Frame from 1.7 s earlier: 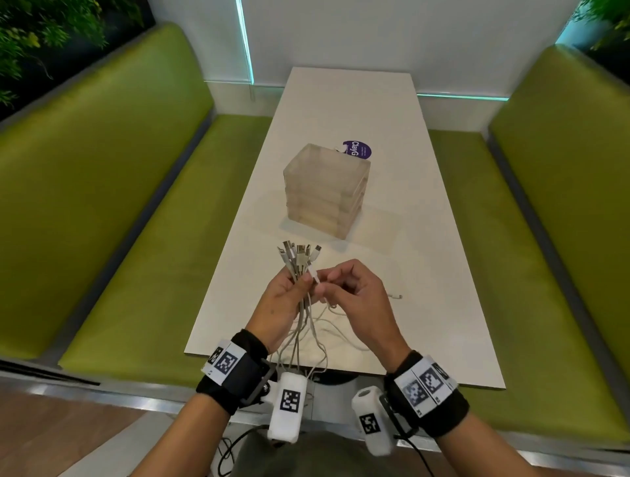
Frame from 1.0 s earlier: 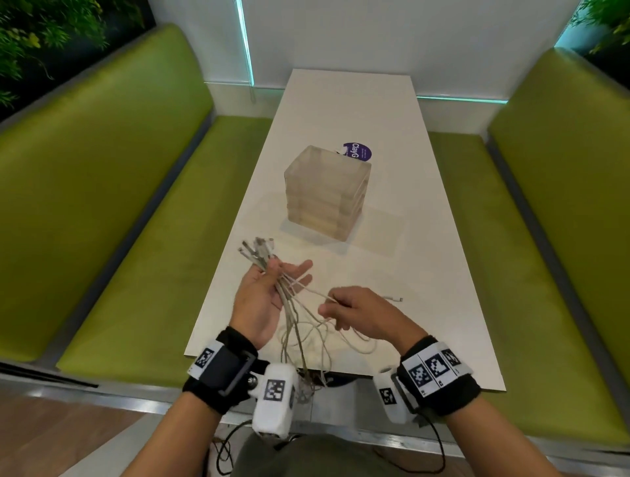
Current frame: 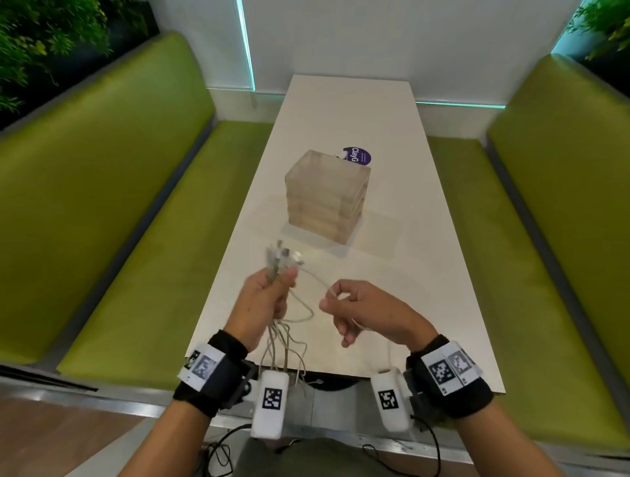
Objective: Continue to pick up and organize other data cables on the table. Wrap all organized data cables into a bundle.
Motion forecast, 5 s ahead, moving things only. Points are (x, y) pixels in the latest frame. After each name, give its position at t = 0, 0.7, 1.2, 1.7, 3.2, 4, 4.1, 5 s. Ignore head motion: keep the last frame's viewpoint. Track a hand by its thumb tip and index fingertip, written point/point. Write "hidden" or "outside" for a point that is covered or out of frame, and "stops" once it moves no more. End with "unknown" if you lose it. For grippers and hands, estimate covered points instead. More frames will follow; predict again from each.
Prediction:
bunch of white data cables: (281, 315) (306, 324) (255, 315) (302, 322) (270, 322) (315, 316) (317, 316) (321, 314)
left hand: (293, 270)/(289, 286) (317, 300)/(314, 316) (245, 266)/(241, 276) (317, 316)/(318, 316) (287, 273)/(282, 286) (332, 265)/(330, 274) (335, 288)/(336, 269) (334, 278)/(336, 296)
right hand: (319, 306)/(326, 312) (321, 303)/(340, 292) (327, 327)/(328, 333) (319, 308)/(320, 299) (327, 366)/(304, 357) (318, 318)/(309, 302) (341, 286)/(321, 275) (321, 257)/(319, 262)

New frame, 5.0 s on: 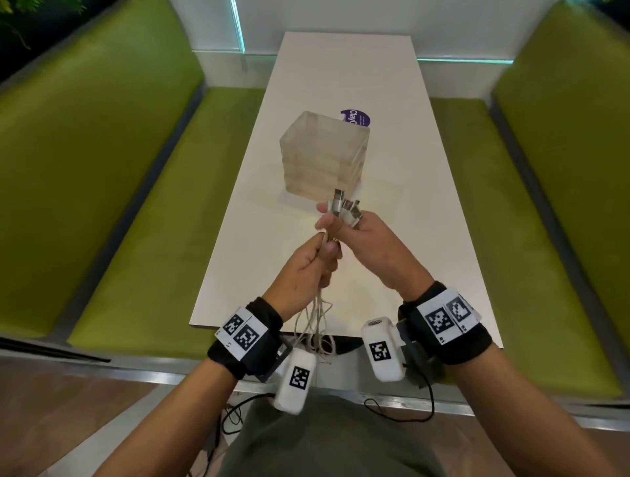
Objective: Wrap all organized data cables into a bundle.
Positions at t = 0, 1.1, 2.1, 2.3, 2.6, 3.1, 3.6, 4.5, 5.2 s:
bunch of white data cables: (321, 275) (306, 248) (311, 246) (308, 261) (308, 267) (310, 269) (309, 297) (336, 231) (351, 227)
left hand: (333, 239)/(336, 257) (334, 293)/(324, 289) (301, 216)/(333, 252) (297, 217)/(323, 244) (309, 223)/(332, 224) (304, 222)/(336, 227) (314, 207)/(338, 224) (327, 255)/(341, 279) (330, 267)/(328, 294)
right hand: (319, 216)/(317, 223) (323, 204)/(341, 217) (349, 202)/(360, 225) (322, 242)/(327, 258) (311, 259)/(320, 264) (304, 260)/(297, 266) (294, 289)/(289, 305) (321, 217)/(307, 232) (340, 227)/(337, 240)

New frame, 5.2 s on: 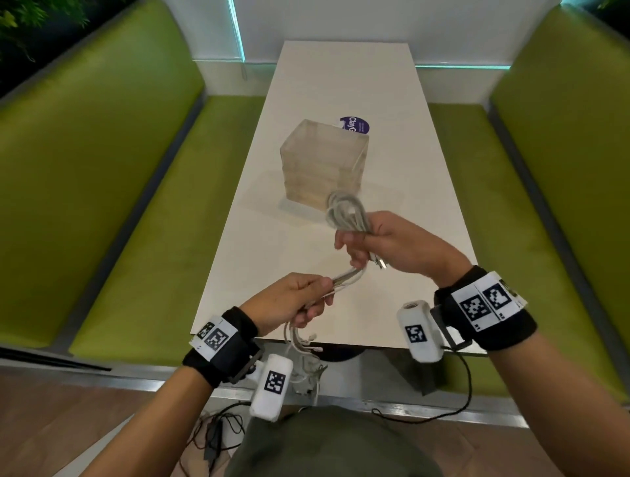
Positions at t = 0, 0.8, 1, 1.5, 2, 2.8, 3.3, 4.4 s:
bunch of white data cables: (351, 236) (334, 299) (338, 300) (350, 304) (348, 308) (350, 296) (372, 202) (338, 235)
left hand: (332, 276)/(330, 303) (355, 299)/(343, 317) (357, 300)/(347, 321) (368, 304)/(348, 332) (368, 307)/(350, 337) (363, 267)/(346, 312) (354, 254)/(347, 269) (306, 200)/(338, 199)
right hand: (340, 236)/(338, 249) (342, 305)/(347, 313) (344, 319)/(347, 316) (355, 323)/(357, 333) (346, 331)/(353, 336) (345, 306)/(355, 310) (372, 214)/(398, 225) (320, 246)/(338, 259)

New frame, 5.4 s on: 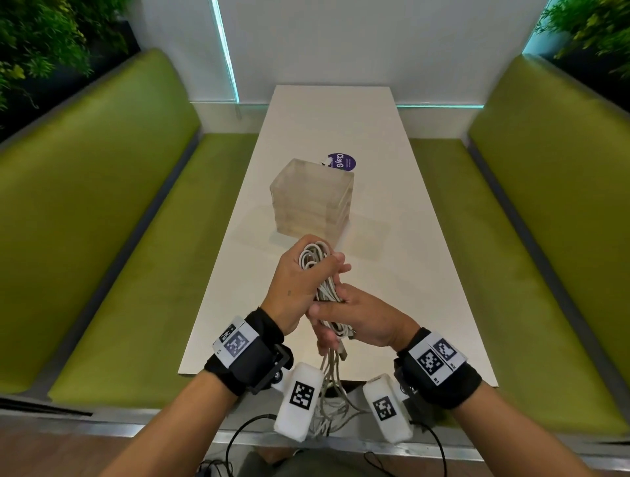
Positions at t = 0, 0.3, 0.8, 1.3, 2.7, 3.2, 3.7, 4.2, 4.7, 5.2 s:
bunch of white data cables: (323, 283) (325, 287) (365, 228) (391, 202) (339, 319) (352, 323) (342, 312) (350, 255) (355, 243) (323, 271)
left hand: (340, 255)/(331, 259) (345, 247)/(331, 261) (350, 284)/(350, 274) (335, 285)/(327, 317) (370, 333)/(359, 330) (361, 341)/(347, 339) (352, 328)/(334, 328) (317, 281)/(327, 311) (320, 278)/(329, 280) (297, 250)/(311, 238)
right hand: (306, 307)/(310, 326) (303, 309)/(302, 330) (343, 224)/(340, 246) (369, 201)/(359, 219) (358, 316)/(354, 314) (358, 354)/(365, 350) (334, 332)/(348, 335) (344, 269)/(364, 286) (346, 263)/(361, 277) (308, 302)/(326, 298)

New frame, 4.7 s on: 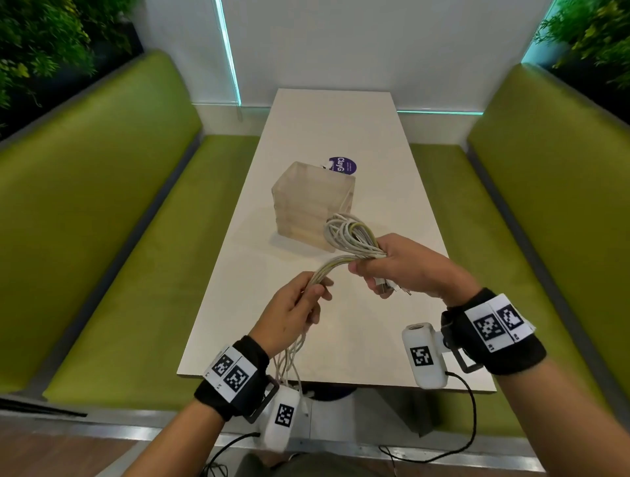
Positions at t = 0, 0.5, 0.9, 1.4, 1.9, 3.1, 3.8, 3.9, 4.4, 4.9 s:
bunch of white data cables: (357, 246) (325, 274) (324, 277) (319, 283) (319, 293) (368, 236) (351, 272) (345, 284) (351, 294) (334, 318)
left hand: (322, 281)/(331, 282) (300, 252)/(313, 241) (297, 242)/(319, 243) (337, 265)/(323, 250) (345, 273)/(324, 265) (334, 300)/(335, 307) (324, 299)/(315, 322) (327, 300)/(320, 321) (340, 316)/(348, 324) (352, 338)/(345, 335)
right hand: (348, 266)/(363, 280) (310, 303)/(328, 300) (307, 304)/(308, 296) (306, 312)/(309, 312) (306, 318)/(295, 320) (346, 244)/(341, 251) (348, 286)/(350, 288) (344, 300)/(352, 302) (353, 313)/(368, 313) (338, 320)/(341, 312)

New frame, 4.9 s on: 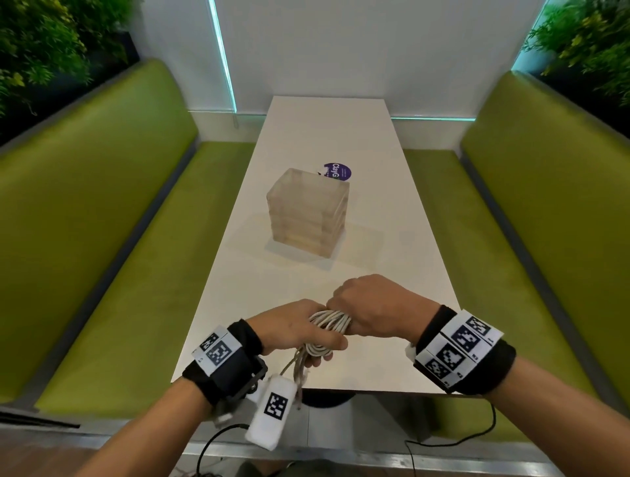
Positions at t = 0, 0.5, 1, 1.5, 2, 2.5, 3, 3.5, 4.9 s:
bunch of white data cables: (328, 324) (332, 326) (331, 314) (345, 279) (338, 263) (312, 279) (320, 275) (319, 278) (346, 262)
left hand: (346, 343)/(339, 340) (331, 348)/(336, 343) (326, 341)/(331, 306) (309, 313)/(302, 331) (289, 265)/(302, 282) (296, 265)/(317, 266) (282, 247)/(322, 250) (311, 252)/(323, 254) (319, 292)/(325, 294)
right hand: (332, 326)/(335, 318) (335, 346)/(341, 335) (337, 326)/(344, 321) (349, 292)/(358, 293) (331, 280)/(341, 288) (298, 299)/(309, 294) (314, 293)/(327, 298) (303, 301)/(306, 305) (334, 285)/(337, 286)

